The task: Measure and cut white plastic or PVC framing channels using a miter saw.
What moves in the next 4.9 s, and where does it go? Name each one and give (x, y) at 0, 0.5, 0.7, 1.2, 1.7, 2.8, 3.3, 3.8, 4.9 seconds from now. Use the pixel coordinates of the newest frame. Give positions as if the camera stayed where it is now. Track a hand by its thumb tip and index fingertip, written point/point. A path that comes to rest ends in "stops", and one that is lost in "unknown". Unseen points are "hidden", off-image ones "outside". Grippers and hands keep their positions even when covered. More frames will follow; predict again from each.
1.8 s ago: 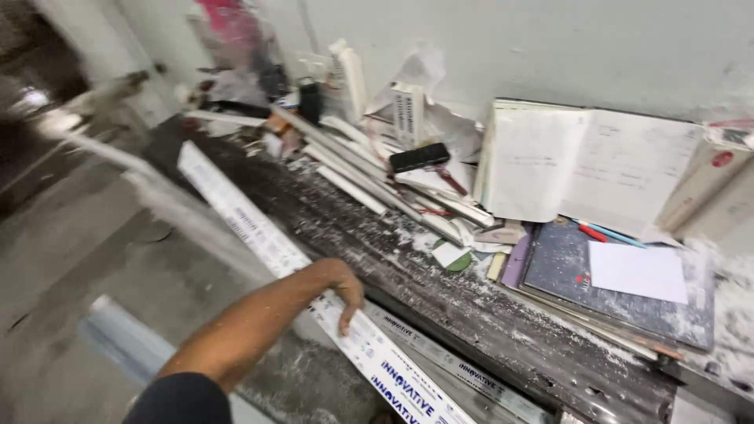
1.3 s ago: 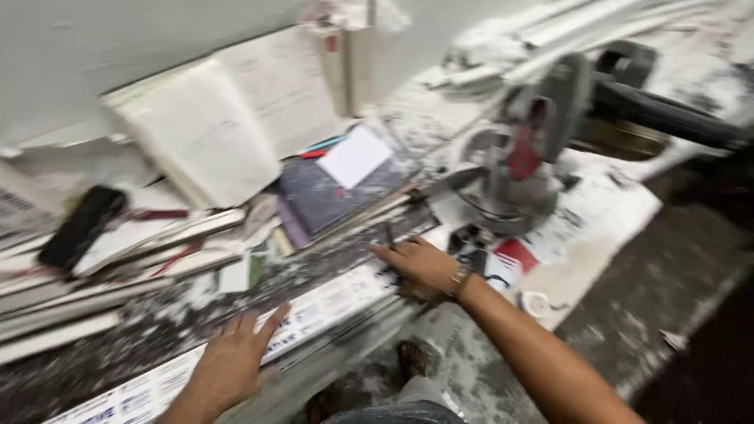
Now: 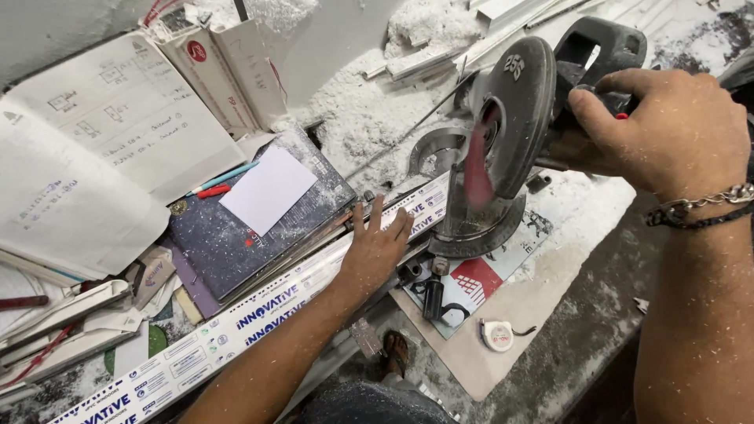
white PVC channel with blue lettering: (242, 324) (244, 322) (248, 320) (246, 317) (245, 317) (247, 320) (252, 318) (248, 319) (250, 311)
gray miter saw head with red guard: (530, 118) (519, 113) (519, 113) (514, 120) (514, 122) (507, 126) (507, 127) (505, 129) (515, 137)
left hand: (400, 244)/(407, 215) (402, 232)/(416, 207) (405, 230)/(417, 207) (405, 230)/(421, 206) (407, 228)/(425, 204) (410, 226)/(424, 204) stops
right hand: (576, 103)/(616, 91) (569, 100)/(607, 93) (571, 102)/(606, 98) (567, 112)/(601, 107) (567, 118)/(602, 116) (572, 126)/(590, 117) (568, 128)/(587, 120) (569, 141)/(584, 127) (590, 146)/(599, 136)

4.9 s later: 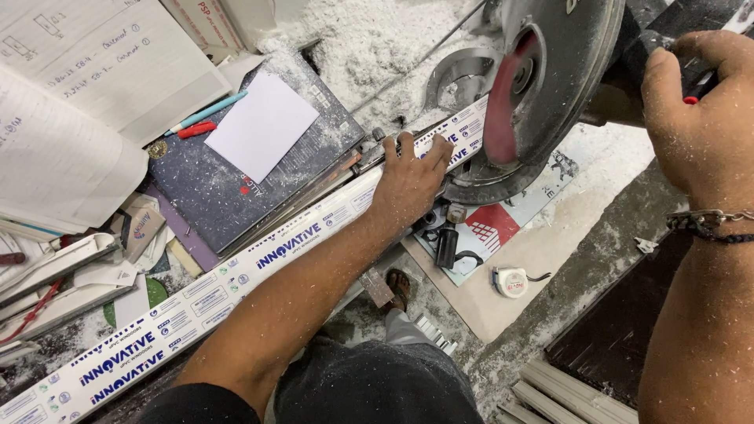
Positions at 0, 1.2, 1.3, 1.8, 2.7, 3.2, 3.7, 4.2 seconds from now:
white PVC channel with blue lettering: (247, 269) (251, 268) (249, 269) (255, 268) (258, 266) (259, 266) (257, 261) (213, 295)
gray miter saw head with red guard: (574, 68) (567, 76) (567, 78) (566, 77) (547, 88) (544, 92) (539, 97) (590, 42)
left hand: (429, 177)/(445, 146) (432, 178)/(446, 143) (431, 178)/(446, 143) (431, 176)/(449, 141) (439, 172)/(451, 136) (438, 175)/(452, 135) (437, 175)/(452, 135) (405, 204)/(385, 169)
right hand: (672, 84)/(685, 70) (660, 108)/(670, 90) (661, 107)/(672, 89) (661, 113)/(664, 99) (624, 152)/(624, 131) (618, 164)/(615, 142) (590, 187)/(593, 155) outside

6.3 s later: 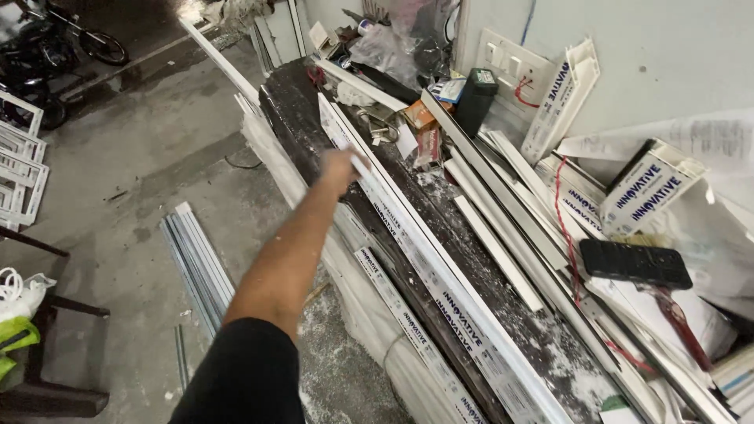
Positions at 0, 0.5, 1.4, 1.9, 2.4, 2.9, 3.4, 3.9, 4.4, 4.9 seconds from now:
white PVC channel with blue lettering: hidden (437, 271) (446, 291) (446, 295) (522, 360) (536, 393) (541, 403) (537, 400) (531, 394) (531, 394)
white tape measure: hidden (575, 406) (588, 421) outside outside outside outside outside outside outside
black marker with red end: hidden hidden (618, 412) outside outside outside outside outside outside outside
left hand: (352, 149)/(355, 148) (382, 168)/(387, 178) (381, 171)/(386, 180) (377, 182)/(374, 193) outside outside outside outside outside outside

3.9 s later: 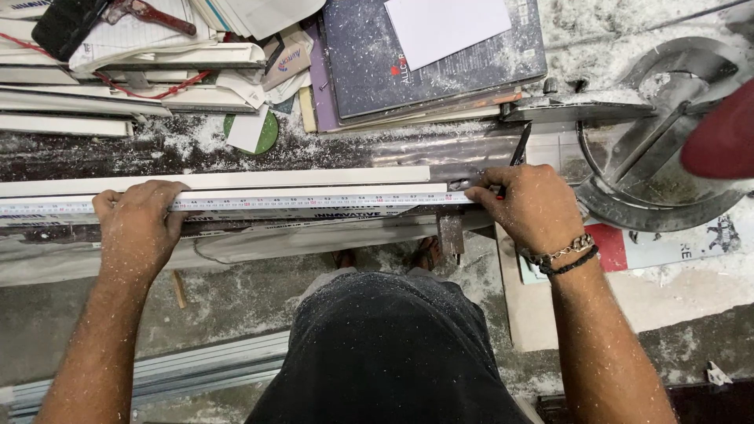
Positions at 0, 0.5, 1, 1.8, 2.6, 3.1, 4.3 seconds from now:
white PVC channel with blue lettering: (130, 198) (111, 203) (111, 203) (174, 196) (173, 206) (177, 204) (163, 208)
white tape measure: (495, 193) (471, 214) (465, 285) (557, 309) stops
black marker with red end: (518, 151) (488, 171) (496, 250) (568, 269) (365, 166) (439, 178) (399, 210)
left hand: (183, 216)/(183, 190) (159, 243)/(156, 223) (349, 285)/(342, 259) (325, 219)/(305, 181) (326, 206)/(330, 182) (327, 207)/(331, 178) (329, 209)/(334, 176)
right hand: (469, 192)/(483, 188) (439, 219)/(456, 211) (443, 282)/(467, 255) (594, 284)/(572, 231) (389, 119)/(361, 150) (431, 129)/(421, 184) (382, 197)/(386, 195)

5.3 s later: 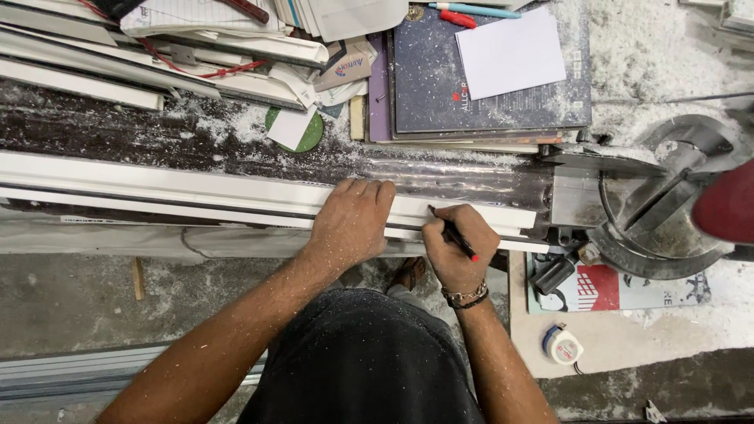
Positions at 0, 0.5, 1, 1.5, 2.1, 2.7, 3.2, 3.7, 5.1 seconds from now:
white PVC channel with blue lettering: (212, 200) (218, 197) (218, 198) (216, 201) (366, 205) (420, 208) (414, 207) (411, 210) (418, 213)
black marker with red end: (454, 233) (480, 237) (483, 239) (515, 252) (522, 282) (492, 240) (491, 238) (494, 241) (508, 235)
left hand: (373, 222)/(381, 192) (369, 220)/(381, 192) (370, 223)/(382, 191) (267, 229)/(277, 170) (414, 232)/(435, 179) (401, 235)/(401, 177) stops
right hand: (439, 218)/(440, 218) (466, 220)/(467, 218) (469, 220)/(471, 221) (497, 233)/(496, 230) (509, 258)/(488, 246) (480, 222)/(483, 221) (479, 221)/(481, 220) (481, 223)/(482, 222) (495, 218)/(492, 207)

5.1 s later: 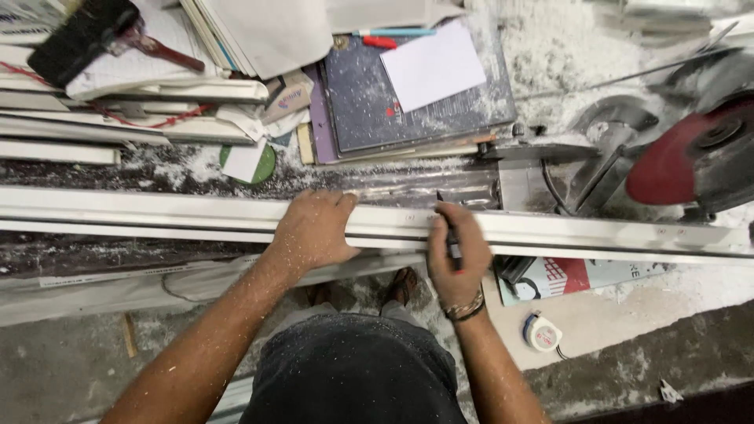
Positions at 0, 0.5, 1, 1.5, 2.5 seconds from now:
white PVC channel with blue lettering: (371, 227) (406, 225) (451, 221) (578, 213) (551, 212)
black marker with red end: (451, 236) (383, 211) (476, 255) (416, 226) (397, 234)
left hand: (357, 247)/(347, 201) (185, 234)/(194, 183) (236, 234)/(223, 196) (356, 233)/(351, 202) (373, 237)/(353, 200)
right hand: (436, 221)/(433, 212) (390, 235)/(367, 201) (451, 258)/(454, 227) (401, 215)/(402, 206) (383, 221)/(385, 218)

